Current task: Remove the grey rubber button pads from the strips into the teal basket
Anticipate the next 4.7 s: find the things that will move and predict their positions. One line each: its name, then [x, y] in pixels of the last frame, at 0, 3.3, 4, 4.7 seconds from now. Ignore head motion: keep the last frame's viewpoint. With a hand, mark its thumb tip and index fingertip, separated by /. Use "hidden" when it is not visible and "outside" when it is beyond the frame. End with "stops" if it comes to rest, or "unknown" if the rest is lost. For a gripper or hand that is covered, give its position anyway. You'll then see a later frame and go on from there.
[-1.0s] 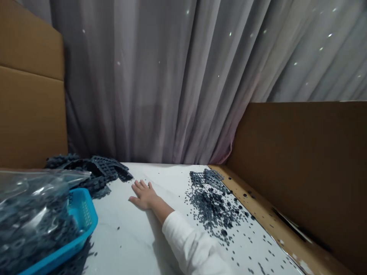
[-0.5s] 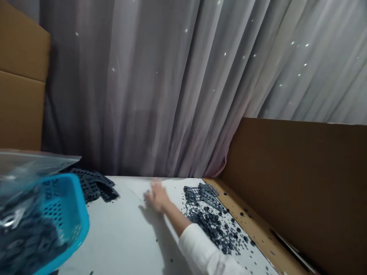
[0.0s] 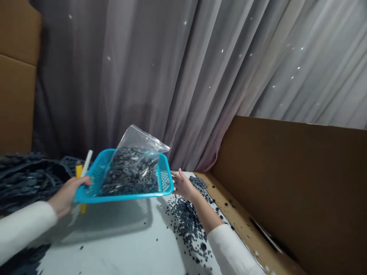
teal plastic basket: [125, 178] [132, 178] [136, 180] [136, 183]
clear zip bag of grey rubber pads: [134, 164] outside stops
yellow craft knife: [81, 187] [93, 211] [118, 186] [113, 233]
white pen-shaped tool: [84, 172] [97, 186] [118, 164] [124, 233]
left hand: [97, 173]/[98, 177] [107, 187]/[109, 188] [124, 167]/[123, 167] [122, 233]/[111, 239]
right hand: [175, 172]/[169, 175] [89, 165]/[86, 158] unknown

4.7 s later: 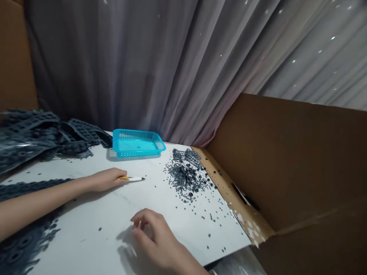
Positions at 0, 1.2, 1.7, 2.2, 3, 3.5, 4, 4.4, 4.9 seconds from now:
yellow craft knife: [123, 178] [131, 180] [143, 177] [143, 188] [168, 188] [155, 196] [156, 199] [150, 201] [142, 213]
white pen-shaped tool: [132, 180] [132, 188] [138, 191] [132, 186] [166, 178] [169, 185] stops
grey rubber strip of button pads: [37, 192] [18, 208] hidden hidden [129, 175] [122, 219] [134, 240] [132, 240] [127, 220]
left hand: [130, 179]/[122, 181] [61, 192]/[69, 191] unknown
right hand: [132, 238]/[128, 229] [141, 191]/[138, 187] [156, 180]/[155, 179] [137, 187]/[133, 193] [172, 184]/[170, 182] [148, 187]/[151, 189] [148, 187]/[149, 192] [143, 193]/[143, 190] [137, 206]/[138, 202]

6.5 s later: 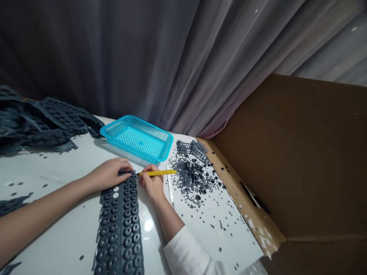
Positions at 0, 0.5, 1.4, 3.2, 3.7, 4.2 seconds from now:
left hand: [131, 173]/[133, 173] [132, 175]/[135, 175] [133, 171]/[131, 176] [135, 177]/[138, 180] unknown

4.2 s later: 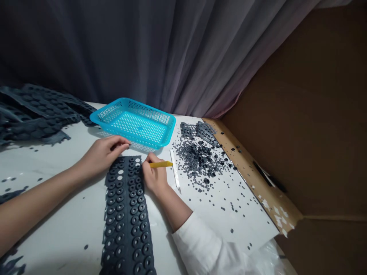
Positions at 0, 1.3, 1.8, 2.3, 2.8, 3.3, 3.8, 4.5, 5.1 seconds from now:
yellow craft knife: [158, 164] [161, 162] [160, 162] [161, 162] [165, 162] [164, 160] [161, 160] [161, 161] [167, 159]
handful of grey rubber button pads: hidden hidden hidden [130, 147] [131, 152] [129, 154] hidden hidden hidden
left hand: [131, 147]/[131, 149] [135, 160]/[136, 161] [138, 167]/[136, 173] [128, 145]/[130, 151] [131, 150]/[137, 151] [130, 152]/[135, 153] [132, 165]/[135, 168] [135, 170]/[139, 175] [140, 158]/[141, 159]
right hand: [147, 162]/[148, 167] [148, 163]/[150, 168] [148, 163]/[150, 169] [148, 163]/[150, 168] [150, 162]/[152, 168] [150, 164]/[153, 169] [148, 164]/[151, 170] [148, 164]/[151, 169] [153, 162]/[156, 169]

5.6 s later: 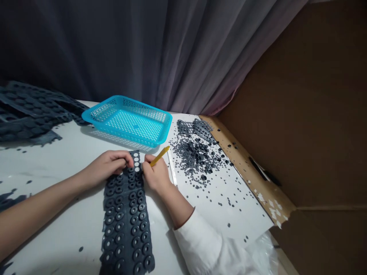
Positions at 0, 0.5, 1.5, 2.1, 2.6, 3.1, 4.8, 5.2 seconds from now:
yellow craft knife: [157, 158] [158, 156] [161, 154] [115, 256] outside [168, 172] [165, 180] [165, 180]
grey rubber strip of button pads: [126, 213] [126, 213] [126, 213] [128, 200] [121, 204] [124, 213] stops
handful of grey rubber button pads: hidden hidden [132, 159] [128, 145] [125, 114] [122, 122] stops
left hand: [126, 166]/[130, 168] [137, 175]/[139, 178] [134, 157]/[135, 159] [130, 143]/[127, 151] [134, 119]/[135, 112] [134, 177]/[139, 177] unknown
right hand: [145, 163]/[150, 169] [145, 163]/[148, 169] [147, 163]/[148, 168] outside/[118, 274] outside [155, 176]/[152, 180] [150, 179]/[149, 184] [150, 180]/[149, 184]

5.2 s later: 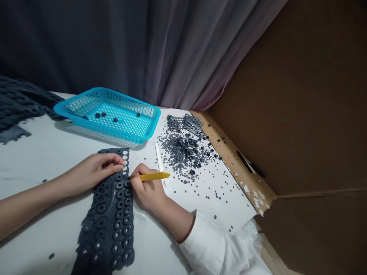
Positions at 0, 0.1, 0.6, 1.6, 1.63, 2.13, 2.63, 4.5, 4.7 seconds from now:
yellow craft knife: [151, 176] [151, 176] [153, 178] [137, 191] [137, 191] [149, 180] [157, 173] [155, 174] [156, 176]
left hand: [124, 165]/[123, 169] [123, 163]/[123, 167] [122, 161]/[126, 161] [117, 150]/[124, 157] [117, 151]/[125, 156] [122, 157]/[129, 154] [124, 169]/[121, 172] [123, 164]/[124, 168] [126, 165]/[130, 163]
right hand: [134, 177]/[133, 181] [134, 177]/[134, 181] [136, 175]/[132, 181] [123, 181]/[121, 170] [123, 181]/[121, 170] [133, 169]/[132, 157] [143, 176]/[136, 181] [140, 177]/[134, 185] [141, 175]/[133, 183]

